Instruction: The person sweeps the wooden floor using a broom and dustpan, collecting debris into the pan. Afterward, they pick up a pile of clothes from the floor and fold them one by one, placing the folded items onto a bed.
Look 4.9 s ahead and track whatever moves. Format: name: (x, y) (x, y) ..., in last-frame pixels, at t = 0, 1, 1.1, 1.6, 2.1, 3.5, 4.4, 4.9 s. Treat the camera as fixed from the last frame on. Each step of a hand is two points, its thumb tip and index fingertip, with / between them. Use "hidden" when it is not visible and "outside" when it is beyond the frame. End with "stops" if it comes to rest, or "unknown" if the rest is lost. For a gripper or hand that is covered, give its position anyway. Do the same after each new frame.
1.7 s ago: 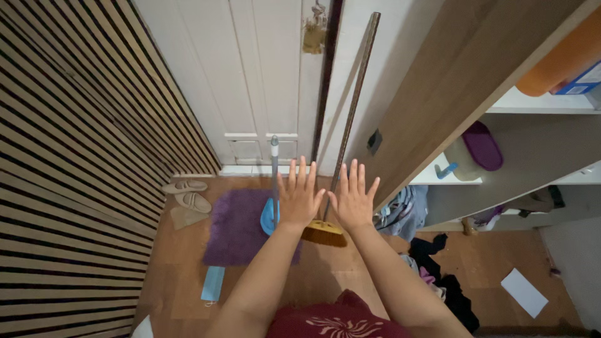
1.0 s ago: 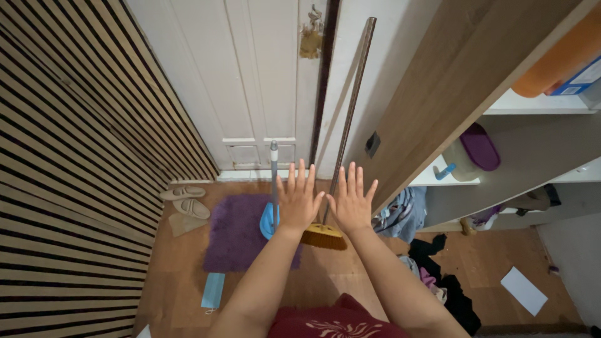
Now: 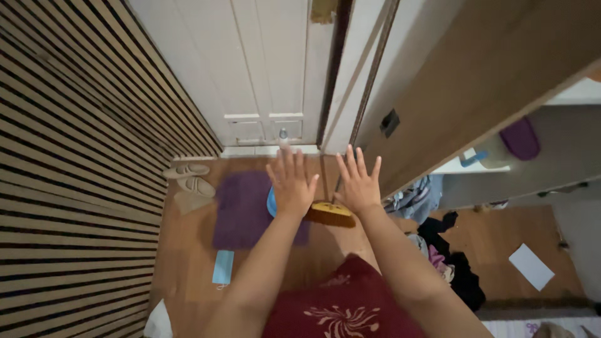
broom with yellow head: (361, 113) (411, 161) (406, 160) (422, 158) (399, 231) outside (103, 291) (97, 315)
blue long-handled dustpan: (273, 199) (325, 154) (327, 154) (337, 193) (317, 302) outside outside outside
crumpled white tissue: (158, 321) (158, 321) (158, 321) (158, 321) (158, 321) (158, 321) outside outside
left hand: (317, 176)/(298, 149) (325, 189)/(320, 192) (322, 190)/(319, 192) (307, 233)/(306, 236) (295, 321)/(294, 327) outside outside outside
right hand: (335, 195)/(339, 153) (420, 173)/(416, 160) (409, 167)/(406, 155) (416, 147)/(417, 133) (411, 248)/(414, 238) (253, 298)/(249, 288) (217, 239)/(209, 239) (227, 232)/(220, 232)

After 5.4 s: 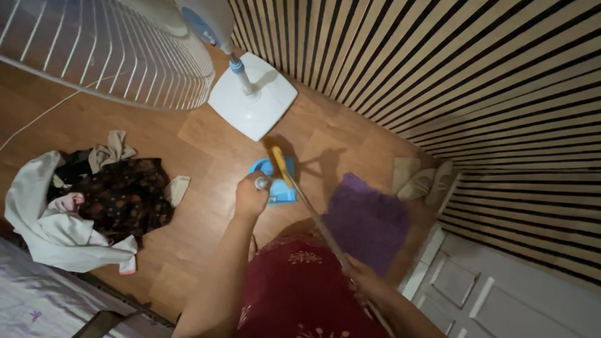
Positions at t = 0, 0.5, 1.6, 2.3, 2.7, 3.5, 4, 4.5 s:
broom with yellow head: (321, 228) (338, 219) (208, 112) (157, 88) (157, 75) (128, 90) (120, 91) (119, 96)
blue long-handled dustpan: (276, 180) (272, 187) (77, 109) (42, 39) (33, 35) (19, 36) (17, 34) (27, 37)
light blue face mask: (282, 192) (281, 187) (117, 107) hidden hidden hidden hidden hidden
left hand: (267, 181)/(268, 181) (267, 184)/(266, 185) (44, 123)/(49, 129) (33, 37)/(36, 45) (29, 30)/(30, 30) (37, 37)/(36, 34) (36, 36)/(35, 35) (41, 41)/(39, 36)
right hand: (347, 270)/(346, 256) (354, 252)/(355, 235) (212, 126)/(208, 113) (170, 109)/(176, 105) (154, 92)/(162, 88) (127, 103)/(141, 103) (122, 98)/(136, 93) (118, 107)/(135, 106)

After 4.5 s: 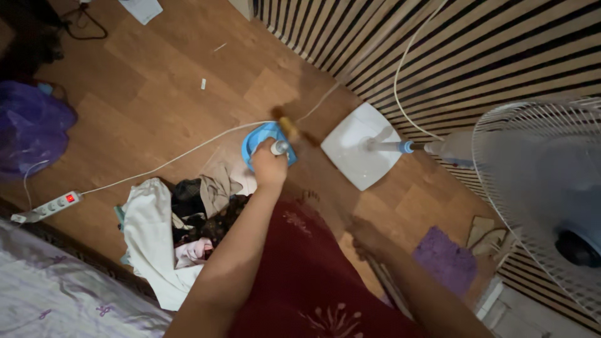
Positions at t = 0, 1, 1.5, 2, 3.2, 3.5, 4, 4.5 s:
broom with yellow head: (338, 207) (284, 115) (266, 99) (233, 51) (171, 20) (160, 4) (165, 8) (169, 13)
blue long-handled dustpan: (266, 145) (192, 135) (157, 92) (157, 64) (102, 42) (97, 44) (99, 43) (108, 45)
light blue face mask: hidden (182, 126) (144, 85) (144, 59) (89, 40) (84, 42) (86, 41) (97, 44)
crumpled white tissue: hidden (190, 146) (164, 106) (160, 78) (110, 54) (107, 54) (106, 54) (118, 57)
small crumpled white scrap: hidden (207, 128) (168, 97) (167, 73) (127, 67) (121, 67) (124, 68) (129, 66)
white paper sheet: (142, 8) (142, 8) (142, 8) (142, 8) (136, 3) (126, 1) stops
left hand: (280, 150)/(278, 145) (131, 177)/(132, 182) (148, 103)/(149, 109) (128, 77)/(131, 84) (90, 64)/(94, 69) (86, 64)/(92, 70) (90, 65)/(95, 71) (91, 71)/(97, 76)
right hand: (349, 225)/(348, 215) (320, 157)/(315, 147) (287, 108)/(281, 106) (258, 64)/(251, 55) (188, 26)/(182, 26) (185, 10)/(180, 9) (185, 14)/(179, 13) (191, 19)/(183, 14)

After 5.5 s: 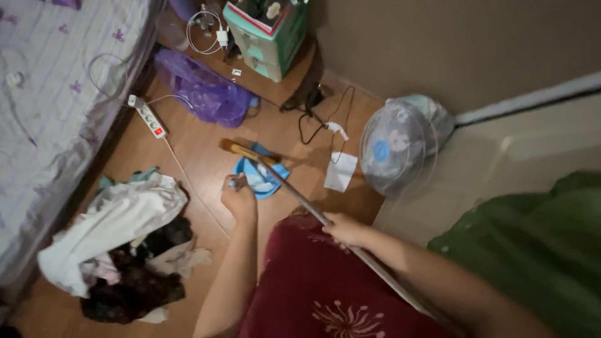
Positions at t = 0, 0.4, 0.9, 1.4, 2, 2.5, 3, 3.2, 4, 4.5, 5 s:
broom with yellow head: (308, 205) (313, 193) (298, 197) (303, 200) (303, 198) (306, 189) (306, 170) (301, 185) stops
blue long-handled dustpan: (261, 175) (239, 184) (226, 192) (239, 190) (240, 194) (234, 195) (240, 196) (237, 196) (246, 198) (247, 198) (231, 205)
light blue face mask: hidden hidden (223, 183) (233, 181) (228, 185) (224, 189) (233, 193) (228, 191) (238, 195) (240, 194) (221, 202)
crumpled white tissue: (259, 183) hidden hidden hidden hidden hidden (245, 205) (243, 202) (250, 207) (253, 206) hidden
left hand: (241, 173)/(241, 179) (240, 189)/(242, 189) (236, 195)/(234, 192) (237, 190)/(237, 194) (239, 194)/(241, 193) (236, 192)/(238, 194) (226, 199)/(228, 203) (228, 197)/(229, 203) (233, 201)/(233, 206) stops
right hand: (325, 228)/(318, 214) (327, 213)/(322, 204) (320, 217)/(311, 209) (320, 216)/(312, 208) (320, 214)/(314, 205) (324, 204)/(319, 196) (316, 183)/(311, 175) (317, 197)/(316, 189) (315, 198)/(314, 191) (317, 197)/(315, 190) (316, 195)/(312, 186)

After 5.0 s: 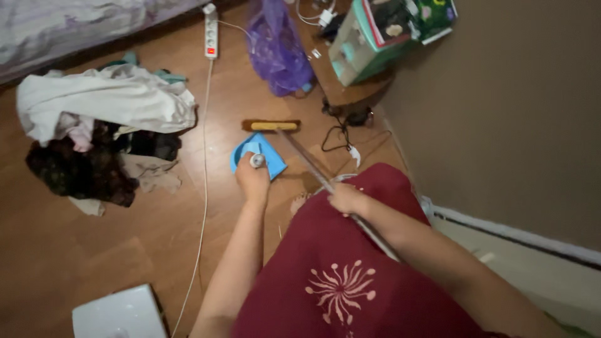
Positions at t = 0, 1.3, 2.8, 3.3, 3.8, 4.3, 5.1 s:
broom with yellow head: (321, 178) (273, 152) (314, 336) (322, 323) outside outside outside
blue long-handled dustpan: (258, 157) (216, 272) outside outside outside outside outside
light blue face mask: (252, 148) hidden outside outside outside outside outside
crumpled white tissue: hidden (226, 280) outside outside outside outside outside
left hand: (260, 159)/(259, 161) (238, 238)/(232, 242) outside outside outside outside outside
right hand: (330, 197)/(330, 187) (313, 135)/(314, 134) (314, 324)/(308, 326) (324, 317)/(321, 314) (296, 337)/outside (294, 324)/(302, 311) outside

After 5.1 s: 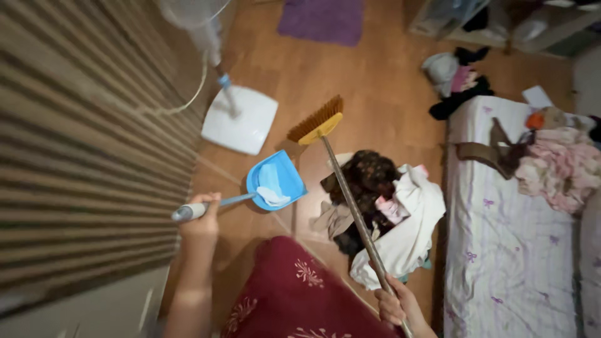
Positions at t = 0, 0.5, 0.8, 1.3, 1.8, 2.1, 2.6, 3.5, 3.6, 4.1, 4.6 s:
broom with yellow head: (357, 218) (380, 118) (427, 72) (473, 3) outside outside outside outside outside outside outside
blue long-handled dustpan: (275, 182) (308, 76) (340, 8) outside outside outside outside outside outside outside outside
light blue face mask: (269, 177) (304, 70) (336, 2) outside outside outside hidden hidden hidden hidden hidden
crumpled white tissue: (272, 196) (302, 88) (333, 21) outside outside outside outside outside outside outside outside
left hand: (218, 196)/(215, 199) (269, 69)/(266, 74) (313, 5)/(310, 12) outside outside outside outside outside outside outside outside
right hand: (388, 282)/(378, 275) (384, 153)/(377, 150) (425, 103)/(425, 101) (471, 15)/(469, 18) outside outside outside outside outside outside outside

